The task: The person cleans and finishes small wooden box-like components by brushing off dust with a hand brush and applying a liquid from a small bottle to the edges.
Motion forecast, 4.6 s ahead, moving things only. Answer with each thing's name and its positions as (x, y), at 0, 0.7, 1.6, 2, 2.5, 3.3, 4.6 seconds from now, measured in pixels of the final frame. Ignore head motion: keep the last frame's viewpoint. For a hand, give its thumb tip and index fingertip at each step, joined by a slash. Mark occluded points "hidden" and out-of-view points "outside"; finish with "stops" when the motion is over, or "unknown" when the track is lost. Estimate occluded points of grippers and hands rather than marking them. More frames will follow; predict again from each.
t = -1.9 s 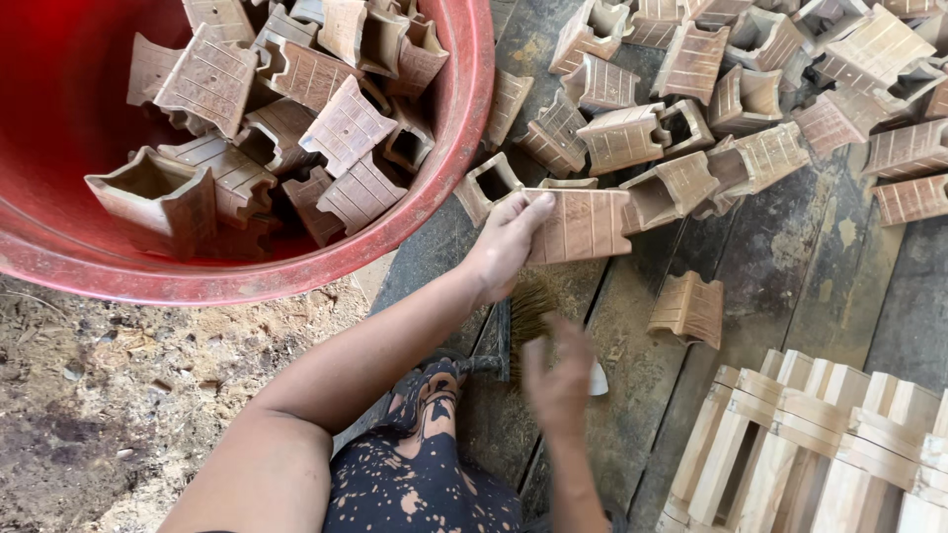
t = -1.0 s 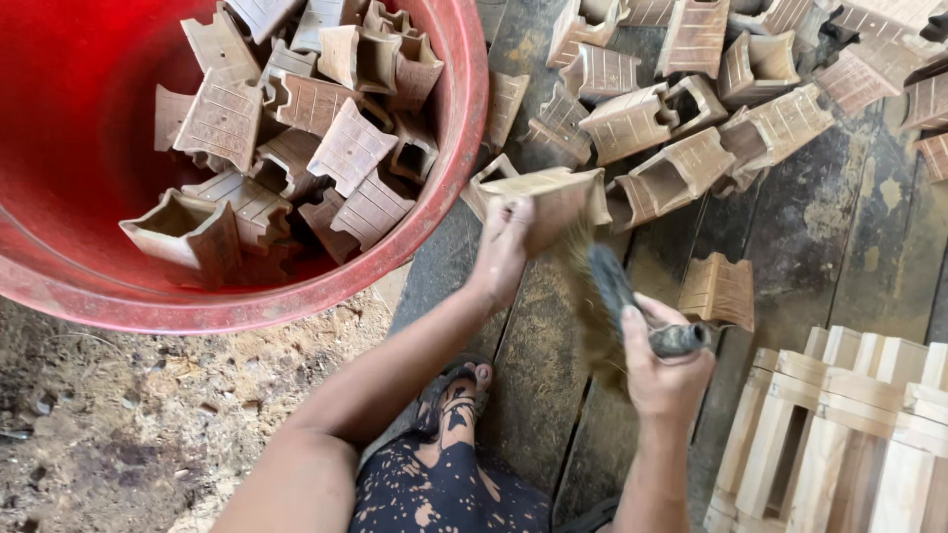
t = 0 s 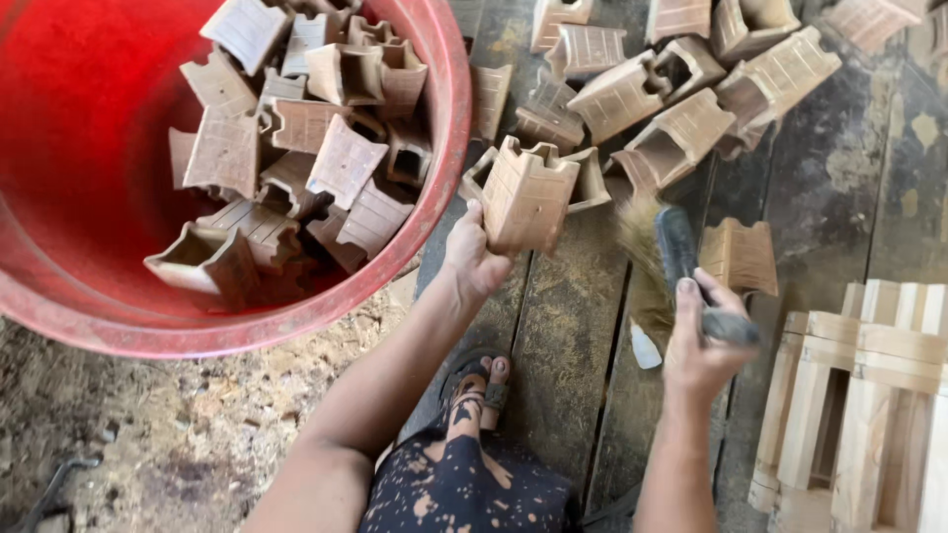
long grooved wooden box: (527, 198) (574, 210) (609, 271) (571, 255) (534, 253) (518, 237) (532, 194)
hand brush with blue-grey handle: (674, 266) (696, 283) (614, 201) (634, 247) (689, 272) (623, 277) (553, 317)
left hand: (475, 200)/(502, 197) (564, 235)/(563, 194) (576, 280)/(591, 258) (578, 257)/(553, 202) (511, 228)/(531, 200) (505, 217)/(530, 223) (537, 241)/(467, 152)
right hand: (683, 285)/(691, 275) (717, 293)/(728, 291) (653, 256)/(644, 245) (627, 266)/(640, 259) (735, 295)/(731, 298) (645, 295)/(655, 286) (555, 331)/(570, 319)

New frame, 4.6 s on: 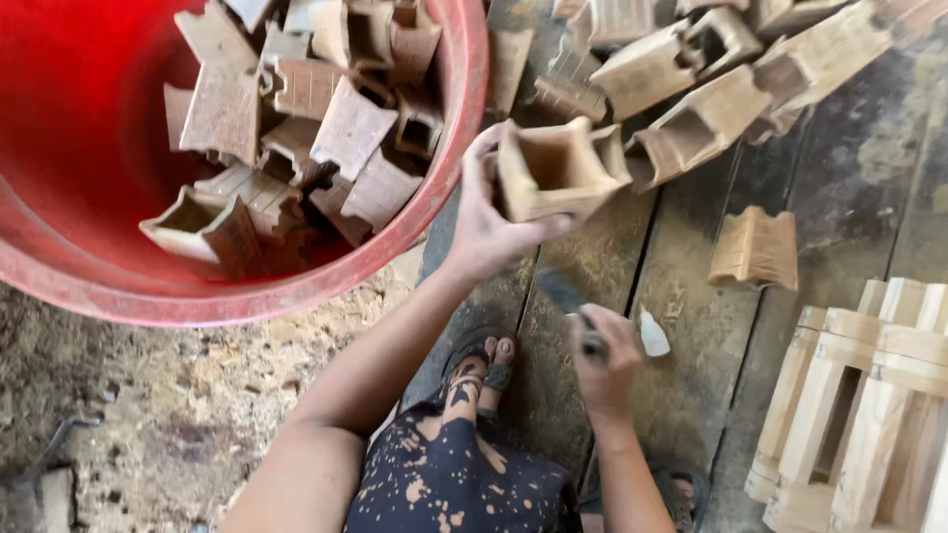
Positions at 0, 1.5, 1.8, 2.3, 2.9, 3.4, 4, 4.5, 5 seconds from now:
long grooved wooden box: (557, 173) (653, 241) (650, 246) (657, 247) (660, 262) (763, 234) (886, 219) (873, 234) (873, 234)
hand brush with blue-grey handle: (567, 303) (550, 356) stops
short grooved wooden box: (755, 249) (755, 249) (755, 249) (755, 249) (755, 249) (755, 249) (755, 249) (640, 275) (532, 249)
left hand: (559, 224)/(488, 124) (617, 277)/(633, 273) (617, 267)/(615, 262) (621, 266)/(622, 256) (626, 291)/(611, 216) (597, 272)/(596, 228) (536, 282)/(539, 255) (587, 353)/(601, 257) (518, 249)/(529, 236)
right hand: (568, 317)/(585, 306) (731, 303)/(709, 296) (733, 280)/(702, 275) (722, 278)/(709, 277) (722, 248)/(709, 263) (799, 242)/(792, 243) (882, 227)/(910, 197) (638, 276)/(676, 261) (515, 436)/(512, 368)

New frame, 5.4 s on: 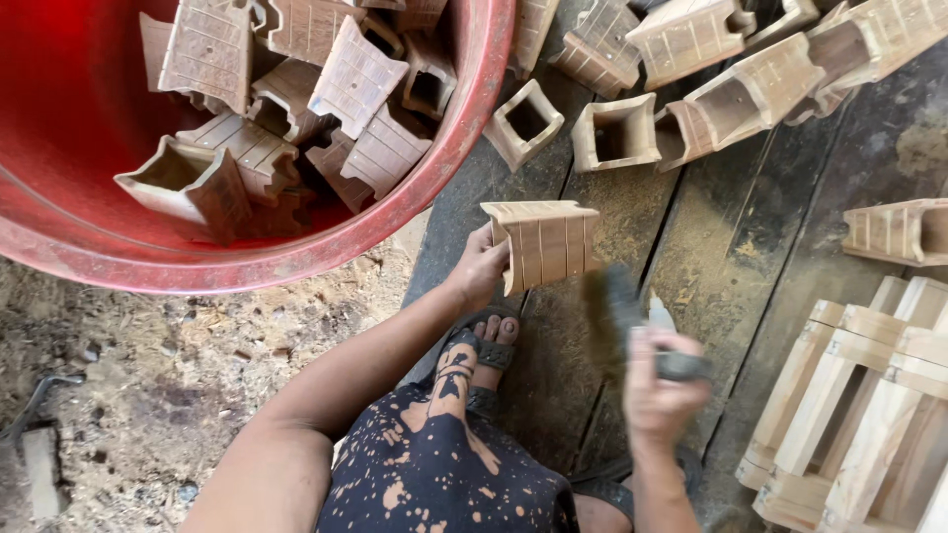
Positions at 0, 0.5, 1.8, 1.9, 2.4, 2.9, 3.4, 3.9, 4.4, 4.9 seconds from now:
hand brush with blue-grey handle: (622, 323) (677, 287) (643, 300) (644, 316) (615, 288) (633, 287) (668, 292) (604, 279) (669, 315) (640, 278)
short grooved wooden box: (542, 243) (548, 232) (541, 220) (529, 227) (536, 228) (557, 225) (525, 214) (535, 205) (537, 230) (561, 240)
left hand: (526, 233)/(527, 235) (537, 223)/(536, 222) (521, 238)/(536, 213) (509, 235)/(518, 209) (526, 236)/(536, 215) (544, 229)/(553, 209) (527, 223)/(524, 210) (538, 232)/(538, 234) (512, 227)/(515, 187) (530, 229)/(560, 221)
right hand: (643, 333)/(653, 337) (705, 311)/(728, 297) (665, 287)/(669, 294) (657, 317)/(664, 319) (635, 289)/(642, 282) (649, 307)/(656, 297) (696, 303)/(705, 296) (612, 296)/(619, 293) (688, 322)/(699, 319) (673, 286)/(678, 289)

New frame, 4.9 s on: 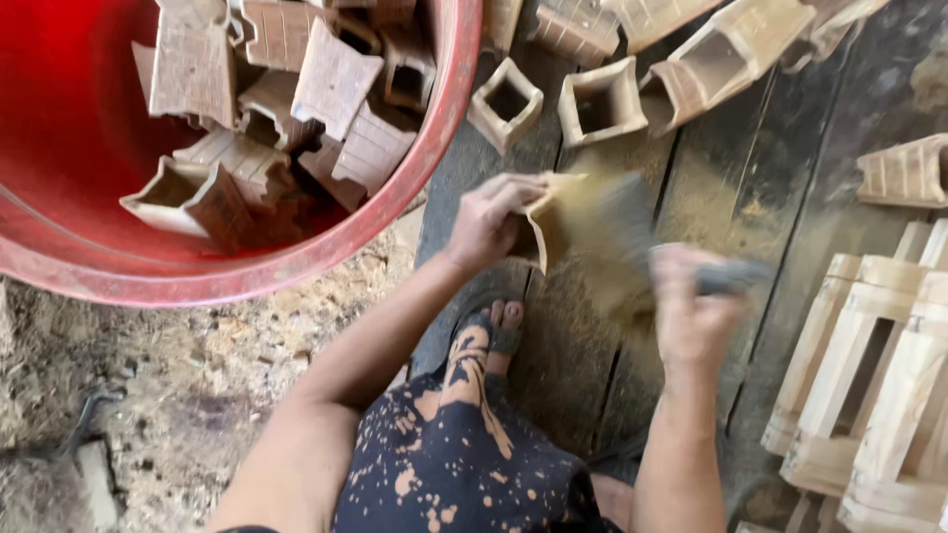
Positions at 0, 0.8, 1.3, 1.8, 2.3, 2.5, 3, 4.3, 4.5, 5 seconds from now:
hand brush with blue-grey handle: (630, 244) (600, 236) (649, 292) (593, 310) (635, 253) (656, 226) (669, 265) (662, 233) (652, 221) (649, 215)
short grooved wooden box: (551, 215) (513, 222) (514, 252) (498, 216) (542, 166) (567, 177) (546, 163) (551, 229) (581, 232) (569, 205)
left hand: (517, 206)/(545, 195) (487, 206)/(502, 201) (456, 243)/(461, 247) (482, 212)/(490, 205) (544, 205)/(531, 151) (580, 225)/(576, 166) (496, 161)/(557, 138) (547, 266)/(545, 250) (565, 284)/(562, 267) (555, 210)/(531, 153)
right hand: (663, 248)/(669, 251) (610, 256)/(614, 265) (664, 289)/(670, 293) (619, 299)/(615, 304) unknown

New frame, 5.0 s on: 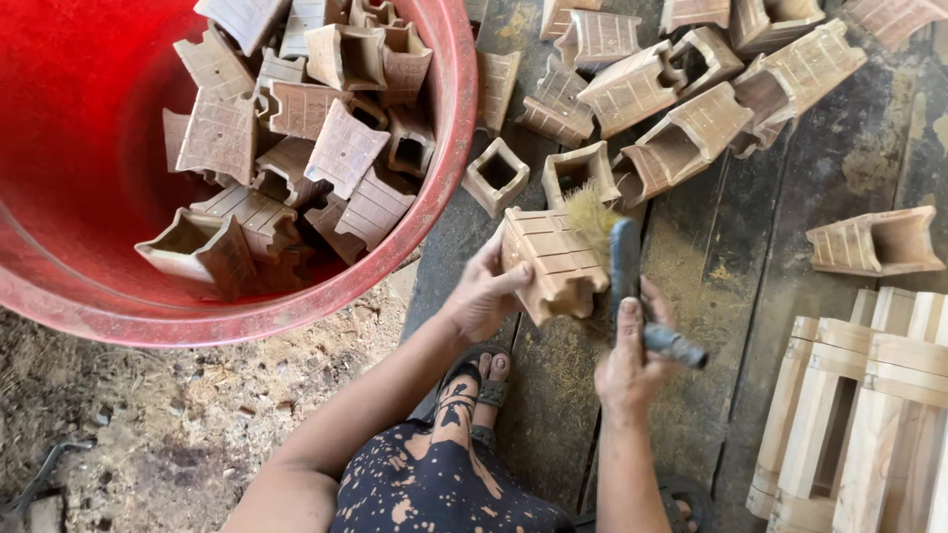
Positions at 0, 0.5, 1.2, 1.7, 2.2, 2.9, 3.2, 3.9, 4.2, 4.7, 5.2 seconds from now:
hand brush with blue-grey handle: (622, 274) (664, 273) (678, 281) (607, 288) (668, 276) (746, 293) (636, 254) (655, 321) (564, 353) (551, 371) (551, 371)
short grooved wooden box: (551, 264) (535, 257) (505, 263) (530, 256) (513, 253) (523, 229) (545, 251) (542, 245) (523, 236) (538, 292) (514, 295)
left hand: (538, 267)/(518, 217) (535, 301)/(511, 200) (488, 241)/(507, 214) (510, 229)/(498, 201) (496, 231)/(521, 243) (530, 282)/(501, 205) (552, 286)/(526, 213) (560, 284)/(521, 218) (538, 279)/(491, 212) (540, 324)/(514, 264) (512, 340)/(514, 255)
right hand: (627, 303)/(638, 282) (667, 285)/(677, 278) (683, 288)/(687, 289) (616, 308)/(627, 293) (684, 287)/(686, 281) (786, 306)/(788, 320) (683, 267)/(684, 261) (725, 352)/(740, 359) (589, 330)/(602, 349) (524, 346)/(600, 281) (609, 258)/(632, 236)

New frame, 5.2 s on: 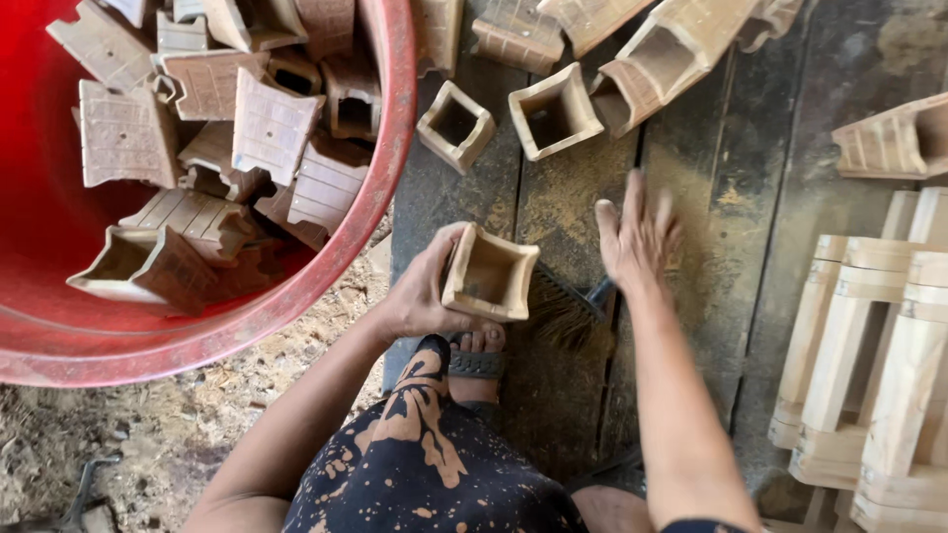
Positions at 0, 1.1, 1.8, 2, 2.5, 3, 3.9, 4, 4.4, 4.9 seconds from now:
short grooved wooden box: (489, 274) (476, 241) (482, 224) (490, 223) (498, 218) (506, 217) (481, 217) (484, 217) (485, 213) (501, 216)
left hand: (491, 327)/(482, 229) (484, 288)/(450, 202) (491, 263)/(449, 179) (500, 259)/(461, 182) (514, 244)/(468, 180) (522, 241)/(480, 185) (499, 244)/(452, 180) (501, 242)/(453, 178) (503, 242)/(451, 176) (515, 237)/(475, 183)
right hand: (596, 209)/(622, 177) (563, 214)/(578, 170) (547, 220)/(585, 188) (557, 215)/(566, 205) (556, 238)/(556, 242) (559, 246)/(563, 238) (571, 225)/(582, 207) (575, 224)/(576, 218) (572, 227)/(572, 231) (550, 248)/(562, 244)

